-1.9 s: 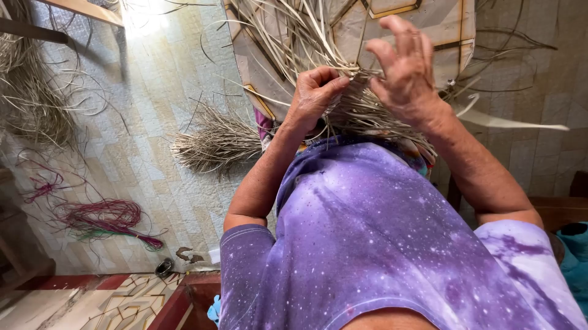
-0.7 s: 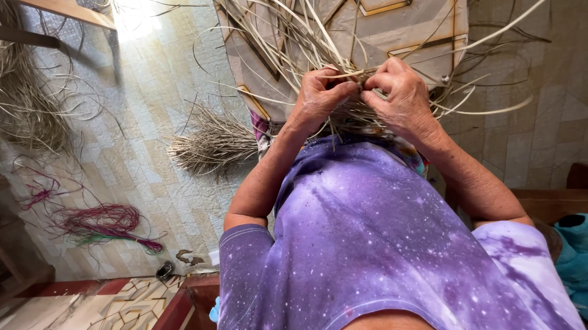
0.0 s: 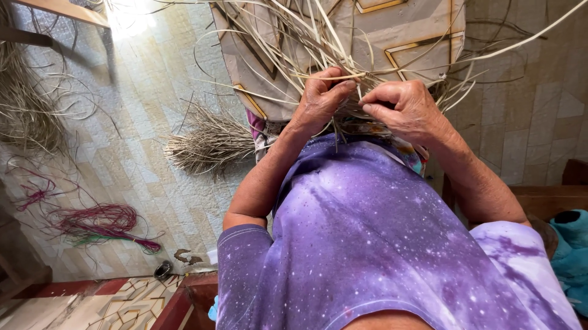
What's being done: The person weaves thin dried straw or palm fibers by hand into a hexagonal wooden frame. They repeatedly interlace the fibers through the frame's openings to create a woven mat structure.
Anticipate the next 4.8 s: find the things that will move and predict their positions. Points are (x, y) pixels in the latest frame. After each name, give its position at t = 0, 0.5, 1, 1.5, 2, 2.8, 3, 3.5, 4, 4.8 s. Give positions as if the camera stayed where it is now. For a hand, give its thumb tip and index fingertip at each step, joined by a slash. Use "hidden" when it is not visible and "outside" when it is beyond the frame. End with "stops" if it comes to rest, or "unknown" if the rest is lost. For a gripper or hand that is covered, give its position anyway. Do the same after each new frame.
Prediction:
straw weaving with long loose strands: (354, 81) (352, 86) (360, 90) (359, 91) (349, 95) (348, 98) (346, 97) (349, 96) (346, 95) (340, 94)
left hand: (355, 85)/(353, 87) (362, 86)/(357, 87) (360, 93)/(356, 99) (357, 95)/(352, 99) (342, 98)/(344, 98) (346, 107)/(343, 96) (344, 106)/(341, 99) (346, 111)/(344, 103) (344, 101)/(344, 93) (341, 99)/(341, 92)
right hand: (364, 106)/(363, 105) (371, 99)/(358, 95) (393, 56)/(380, 53) (378, 83)/(373, 19) (363, 98)/(341, 48) (453, 8)/(369, 27) (375, 46)/(366, 38) (331, 49)/(333, 59) (342, 94)/(338, 93) (333, 88)/(333, 83)

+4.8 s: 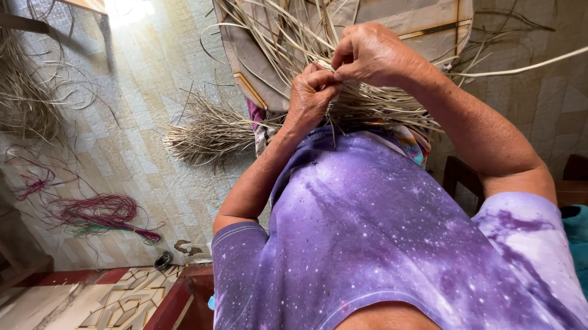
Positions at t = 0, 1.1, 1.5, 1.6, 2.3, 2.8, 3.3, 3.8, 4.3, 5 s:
straw weaving with long loose strands: (342, 82) (353, 82) (357, 81) (357, 80) (358, 78) (357, 81) stops
left hand: (343, 88)/(343, 81) (348, 86)/(350, 81) (355, 88)/(354, 83) (353, 86)/(353, 80) (356, 86)/(344, 94) (355, 82)/(357, 78) (355, 80)/(354, 75) (353, 80)/(350, 82) (358, 81)/(355, 77) (353, 86)/(346, 93)
right hand: (335, 77)/(336, 72) (369, 108)/(366, 112) (363, 96)/(368, 93) (362, 95)/(367, 94) (372, 79)/(351, 75) (359, 70)/(361, 73) (365, 72)/(365, 72) (363, 68)/(368, 66) (369, 67)/(361, 69) (362, 73)/(358, 74)

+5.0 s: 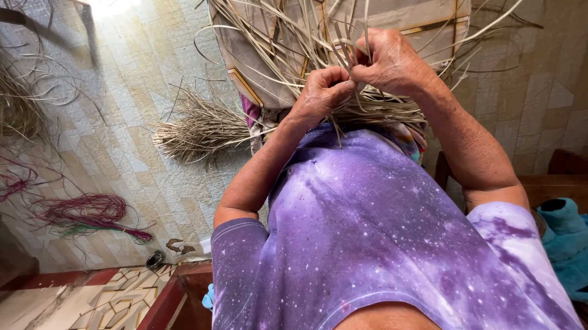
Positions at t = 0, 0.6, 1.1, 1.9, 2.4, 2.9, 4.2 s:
straw weaving with long loose strands: (355, 81) (360, 79) (361, 86) (361, 83) (367, 81) stops
left hand: (353, 84)/(346, 92) (358, 82)/(360, 85) (362, 92)/(362, 92) (361, 83)/(349, 94) (367, 87)/(361, 88) (365, 85)/(360, 90) (366, 82)/(348, 95)
right hand: (362, 71)/(358, 72) (357, 101)/(356, 95) (356, 63)/(369, 68) (408, 47)/(469, 36) (380, 108)/(381, 106) (376, 95)/(382, 101) (362, 109)/(362, 72)

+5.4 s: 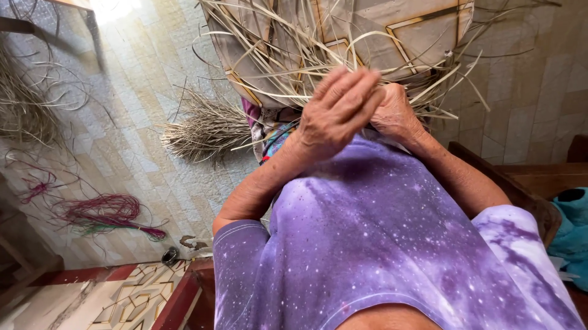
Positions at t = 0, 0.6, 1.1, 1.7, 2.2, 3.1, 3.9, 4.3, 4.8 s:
straw weaving with long loose strands: (354, 70) (352, 87) (350, 88) (350, 86) (362, 88) (367, 90) (366, 91) (364, 90) (360, 89)
left hand: (377, 98)/(385, 89) (349, 91)/(344, 92) (347, 98)/(347, 96) (360, 98)/(359, 91) (356, 95)/(362, 94) (365, 99)/(365, 96) (368, 104)/(363, 98) (358, 101)/(347, 103) (356, 97)/(356, 98)
right hand: (340, 104)/(349, 118) (347, 102)/(351, 116) (346, 105)/(351, 117) (348, 84)/(348, 85) (370, 115)/(365, 117) (362, 115)/(366, 116) (373, 111)/(360, 104) (373, 90)/(355, 87) (356, 75)/(358, 76)

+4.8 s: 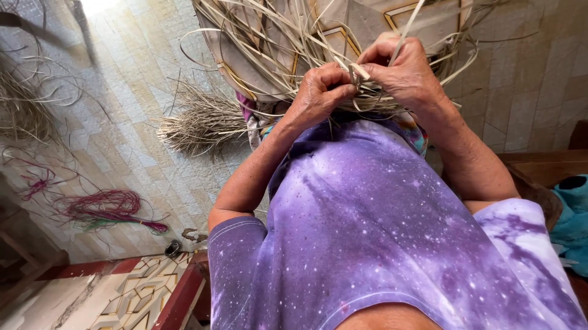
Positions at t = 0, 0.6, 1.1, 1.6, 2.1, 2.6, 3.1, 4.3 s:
straw weaving with long loose strands: (358, 82) (354, 78) (352, 78) (346, 76) (339, 76) (346, 80) stops
left hand: (354, 91)/(354, 91) (350, 78)/(344, 84) (351, 81)/(341, 75) (345, 77)/(341, 71) (339, 81)/(336, 74) (341, 66)/(338, 82) (341, 90)/(337, 88) (352, 90)/(353, 87)
right hand: (354, 67)/(357, 68) outside/(488, 116) outside/(507, 195) (351, 73)/(342, 66) (346, 73)/(343, 74) (347, 98)/(353, 98) (345, 97)/(348, 103) (347, 92)/(340, 77)

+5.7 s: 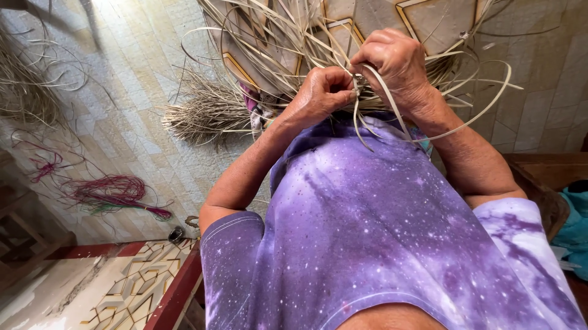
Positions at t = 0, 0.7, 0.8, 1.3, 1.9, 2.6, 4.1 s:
straw weaving with long loose strands: (356, 83) (358, 80) (361, 83) (361, 84) (360, 81) (354, 83) (330, 82)
left hand: (355, 96)/(344, 99) (357, 86)/(350, 94) (358, 85)/(352, 95) (356, 89)/(351, 99) (357, 82)/(354, 93) (346, 83)/(349, 87) (320, 83)/(316, 90)
right hand: (348, 62)/(355, 64) (377, 40)/(394, 42) (369, 86)/(374, 80) (371, 87)/(377, 88) (374, 41)/(359, 66) (361, 86)/(366, 84) (352, 68)/(351, 69)

